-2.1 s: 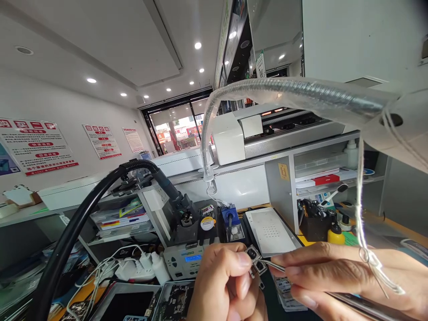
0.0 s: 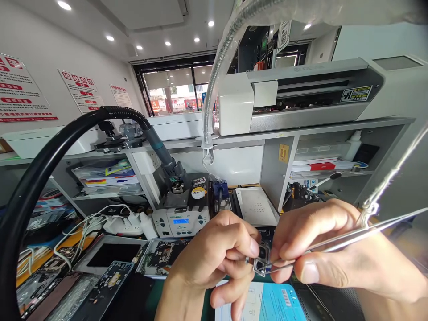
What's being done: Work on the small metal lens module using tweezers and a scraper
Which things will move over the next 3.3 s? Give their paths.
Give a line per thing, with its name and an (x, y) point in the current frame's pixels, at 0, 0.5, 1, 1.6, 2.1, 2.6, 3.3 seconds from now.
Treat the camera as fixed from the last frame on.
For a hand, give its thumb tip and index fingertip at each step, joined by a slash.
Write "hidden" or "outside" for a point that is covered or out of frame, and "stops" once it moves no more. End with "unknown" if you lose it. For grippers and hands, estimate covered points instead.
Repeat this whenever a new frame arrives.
long steel tweezers: (344, 240) (339, 237) (342, 240) (348, 241) (348, 243) (346, 238) (325, 230)
right hand: (304, 290)/(291, 264) (304, 286)/(289, 264) (315, 294)/(297, 262) (306, 289)/(289, 259) (311, 292)/(298, 265) (309, 290)/(294, 266) (299, 268)/(285, 257)

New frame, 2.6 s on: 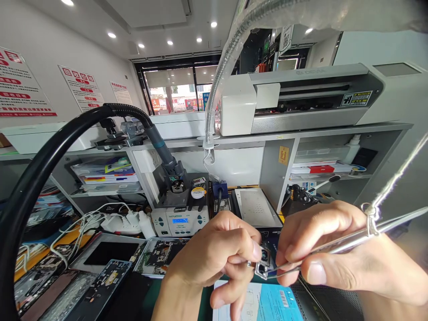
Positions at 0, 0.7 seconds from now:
long steel tweezers: (348, 241) (326, 233)
right hand: (310, 292)/(296, 268) (301, 270)/(286, 259)

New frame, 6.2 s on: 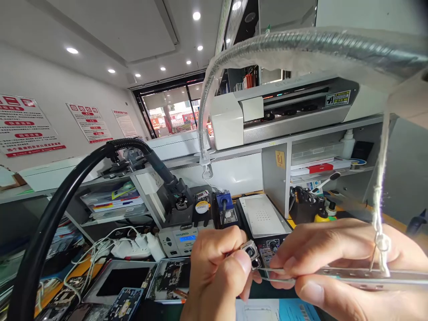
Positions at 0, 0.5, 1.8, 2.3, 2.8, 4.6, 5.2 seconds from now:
small metal dual-lens camera module: (251, 254) (251, 260) (282, 314) outside outside (264, 299) (268, 302)
long steel tweezers: (348, 278) (347, 277) outside outside (330, 287) hidden hidden
left hand: (239, 253)/(246, 264) (244, 256)/(250, 286) outside outside outside (255, 293)/(266, 290) (260, 302)/(270, 302)
right hand: (292, 297)/(278, 271) (286, 292)/(288, 294) outside outside (283, 314)/outside unknown

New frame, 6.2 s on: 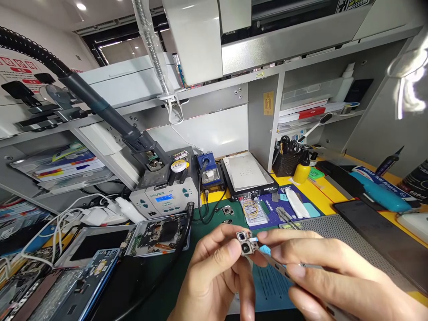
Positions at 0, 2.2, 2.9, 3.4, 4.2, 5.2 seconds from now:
small metal dual-lens camera module: (246, 243) (235, 231) (236, 234) (234, 231) stops
long steel tweezers: (298, 282) (276, 274) (283, 279) (287, 283) (306, 268) (299, 278)
left hand: (232, 238)/(250, 239) (239, 231)/(240, 232) (237, 231)/(239, 231) (232, 226)/(236, 221) (227, 225)/(237, 223) (232, 228)/(233, 220)
right hand: (289, 298)/(277, 283) (278, 297)/(251, 278) unknown

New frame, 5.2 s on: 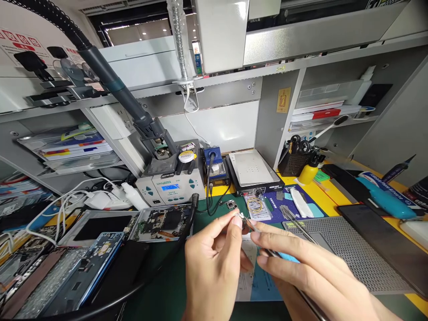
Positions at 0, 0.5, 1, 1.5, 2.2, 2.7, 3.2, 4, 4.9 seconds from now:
long steel tweezers: (316, 270) (311, 274) (317, 262) (318, 260) (298, 217) (333, 215) (323, 221) (291, 214) (332, 227)
left hand: (244, 219)/(243, 213) (242, 216)/(249, 218) (238, 214)/(252, 230) (237, 211)/(239, 211) (237, 214)/(240, 212) (234, 212)/(238, 211) (239, 213)/(243, 212) (249, 221)/(251, 218) (253, 221)/(253, 216)

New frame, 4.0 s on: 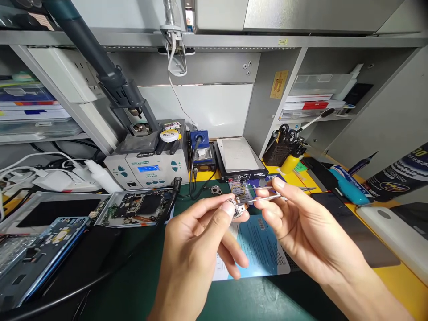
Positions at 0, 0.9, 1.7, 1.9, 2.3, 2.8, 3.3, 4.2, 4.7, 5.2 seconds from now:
small metal dual-lens camera module: (237, 207) (237, 202) (235, 208) (237, 213) (237, 212) (225, 214) (221, 222) (222, 224) (223, 226) (224, 229)
long steel tweezers: (280, 195) (323, 207) (328, 193) (319, 194) (309, 192) (296, 197) (290, 207) (292, 211) stops
left hand: (236, 202)/(238, 200) (241, 203)/(239, 198) (231, 198)/(244, 209) (234, 200)/(245, 205) (235, 201)/(246, 205) (234, 216)/(233, 207) (224, 228)/(232, 210) (223, 227)/(234, 214) (222, 230)/(237, 216) (225, 234)/(242, 219)
right hand: (275, 184)/(269, 186) (283, 194)/(281, 195) (291, 189)/(284, 195) (282, 193)/(274, 201) (276, 190)/(271, 200) (270, 197)/(266, 207) (263, 209)/(258, 217) (265, 214)/(261, 223) (265, 214)/(261, 223) (260, 214)/(258, 223)

